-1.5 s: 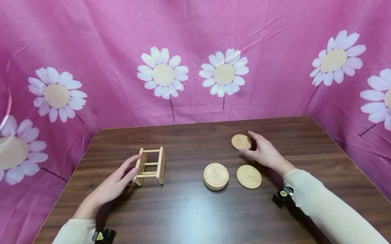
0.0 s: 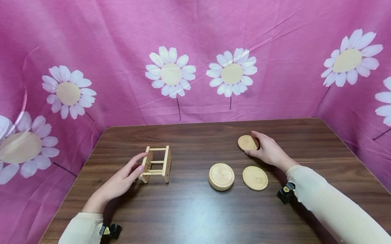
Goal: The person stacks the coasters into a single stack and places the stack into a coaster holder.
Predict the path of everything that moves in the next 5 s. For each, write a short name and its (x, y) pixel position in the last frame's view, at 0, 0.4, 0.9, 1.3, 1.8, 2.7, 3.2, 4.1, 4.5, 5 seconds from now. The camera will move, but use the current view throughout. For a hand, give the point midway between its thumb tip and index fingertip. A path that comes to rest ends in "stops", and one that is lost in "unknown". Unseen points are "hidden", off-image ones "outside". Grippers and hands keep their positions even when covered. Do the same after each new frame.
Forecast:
round wooden coaster: (247, 143) (249, 143) (247, 146) (247, 148) (243, 152) (233, 164) (228, 170) (222, 173) stops
right hand: (254, 142) (255, 142) (255, 145) (254, 147) (250, 152) (239, 164) (234, 169) (228, 173) (234, 170) (245, 170)

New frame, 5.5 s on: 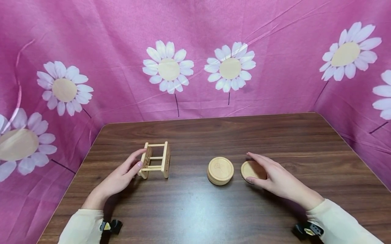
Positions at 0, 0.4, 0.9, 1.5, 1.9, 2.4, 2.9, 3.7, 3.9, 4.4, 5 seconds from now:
round wooden coaster: (254, 172) (254, 172) (254, 172) (254, 172) (255, 170) (254, 169) (253, 168) (247, 166) (244, 167) (238, 167) (231, 167)
right hand: (253, 168) (257, 170) (258, 172) (260, 172) (261, 170) (261, 170) (260, 168) (253, 167) (251, 167) (244, 168) (237, 167)

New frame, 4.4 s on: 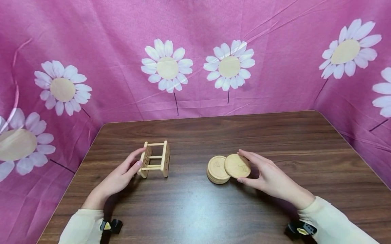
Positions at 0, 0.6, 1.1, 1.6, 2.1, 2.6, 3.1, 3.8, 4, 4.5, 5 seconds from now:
round wooden coaster: (238, 166) (230, 166) (226, 166) (222, 166) stops
left hand: (146, 156) (146, 156) (146, 156) (146, 156) (145, 156) (145, 156) (146, 156) (146, 156) (145, 156) (143, 153) (168, 148)
right hand: (244, 167) (237, 166) (233, 166) (228, 166) (227, 166) unknown

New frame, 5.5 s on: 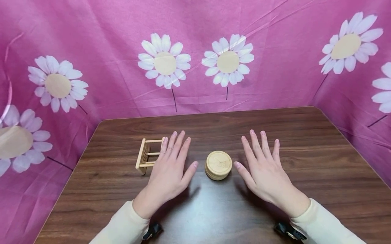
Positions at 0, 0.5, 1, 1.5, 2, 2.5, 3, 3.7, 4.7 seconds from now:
left hand: (195, 151) (199, 157) (202, 161) (205, 161) (210, 163) (212, 163) (212, 165) (213, 164) (225, 163)
right hand: (244, 151) (242, 155) (239, 159) (237, 160) unknown

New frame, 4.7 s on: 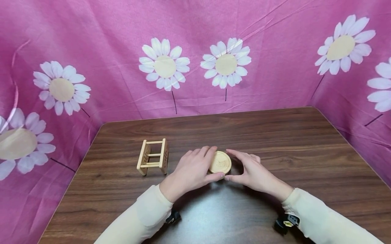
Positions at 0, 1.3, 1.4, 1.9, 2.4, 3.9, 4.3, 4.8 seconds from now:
stack of round wooden coasters: (219, 165) (216, 166) (215, 165) (212, 165) (212, 159) (164, 150) (151, 149) (146, 146)
left hand: (224, 162) (222, 164) (221, 163) (214, 161) (210, 155) (161, 147) (148, 146) (145, 144)
right hand: (231, 165) (221, 168) (222, 168) (222, 167) (223, 159) (174, 147) (161, 144) (155, 143)

